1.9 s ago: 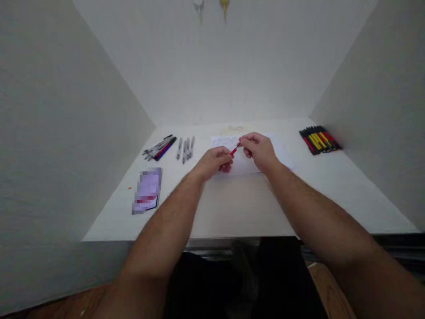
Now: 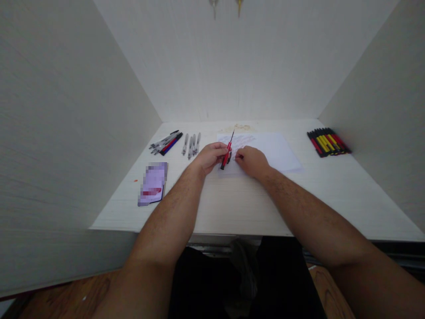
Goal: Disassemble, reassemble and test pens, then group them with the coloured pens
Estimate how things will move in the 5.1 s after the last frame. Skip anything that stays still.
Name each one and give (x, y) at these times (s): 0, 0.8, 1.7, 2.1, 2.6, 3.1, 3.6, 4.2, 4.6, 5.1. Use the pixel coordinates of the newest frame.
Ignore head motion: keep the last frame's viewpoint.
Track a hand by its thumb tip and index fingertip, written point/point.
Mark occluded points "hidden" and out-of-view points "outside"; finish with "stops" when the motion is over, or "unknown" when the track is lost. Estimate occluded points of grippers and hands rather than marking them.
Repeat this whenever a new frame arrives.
black pen grip and tip: hidden hidden hidden hidden hidden hidden hidden (230, 159) (241, 157) (244, 152)
left hand: (229, 152)/(229, 151) (233, 158)/(236, 157) (233, 159)/(236, 159) (234, 159)/(237, 159) (234, 159)/(236, 159) (233, 158)/(236, 158) (232, 156)/(235, 156) (230, 149)/(231, 149) (230, 151)/(231, 151) (231, 153)/(232, 153)
right hand: (237, 157)/(238, 160) (251, 136)/(251, 135) (249, 135)/(250, 137) (249, 136)/(250, 137) (249, 138)/(249, 135) (245, 142)/(244, 139) (242, 144)/(242, 139) (235, 162)/(228, 158) (235, 156)/(237, 158) (245, 156)/(242, 150)

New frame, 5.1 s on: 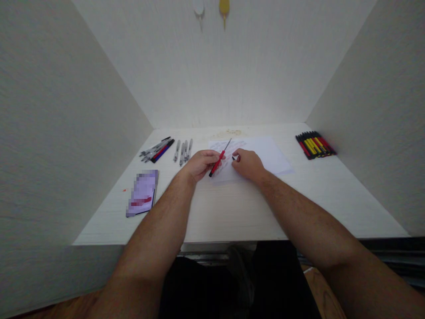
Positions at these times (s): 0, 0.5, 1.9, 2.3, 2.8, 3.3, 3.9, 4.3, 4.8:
black pen grip and tip: (236, 158) (242, 143) (242, 142) (240, 149) (236, 155) (234, 157) (231, 157) (243, 141) (242, 143)
right hand: (236, 161)/(233, 156) (243, 140)/(245, 141) (245, 138)/(248, 138) (241, 145)/(245, 143) (232, 147)/(236, 152) (229, 149)/(234, 153) (229, 151)/(232, 150) (246, 137)/(248, 137) (245, 137)/(246, 138)

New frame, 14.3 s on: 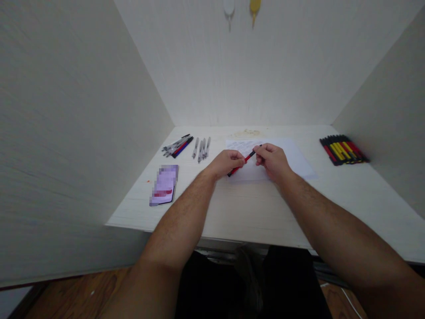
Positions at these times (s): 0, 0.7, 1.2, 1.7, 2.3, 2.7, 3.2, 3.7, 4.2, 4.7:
right hand: (253, 147)/(260, 155) (254, 147)/(255, 151) (254, 146)/(260, 154) (255, 145)/(253, 148) (254, 145)/(259, 152) (254, 144)/(256, 151) (255, 144)/(253, 147) (255, 144)/(253, 147) (251, 147)/(253, 152) (257, 143)/(252, 147)

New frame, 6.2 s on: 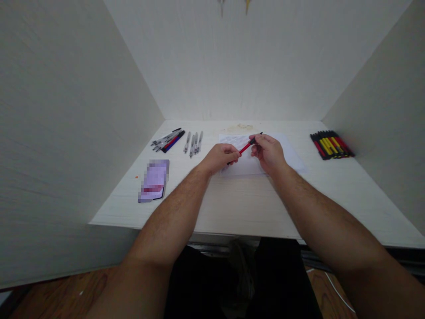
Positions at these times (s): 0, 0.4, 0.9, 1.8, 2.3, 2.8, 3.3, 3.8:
red pen barrel with black clicker: (243, 150) (243, 149) (248, 145) stops
black pen grip and tip: (256, 139) (256, 138) (266, 133) (266, 131) (265, 132) (267, 131) (266, 130) (269, 127)
left hand: (241, 156)/(239, 158) (241, 155)/(239, 156) (239, 156)/(243, 145) (242, 156)/(242, 146) (242, 156)/(242, 145) (242, 155)/(242, 145) (243, 156)/(242, 145) (231, 151)/(230, 145)
right hand: (255, 132)/(252, 139) (254, 133)/(251, 139) (260, 131)/(260, 137) (258, 132)/(260, 139) (258, 131)/(259, 139) (259, 129)/(260, 137) (257, 130)/(260, 136) (260, 128)/(261, 132)

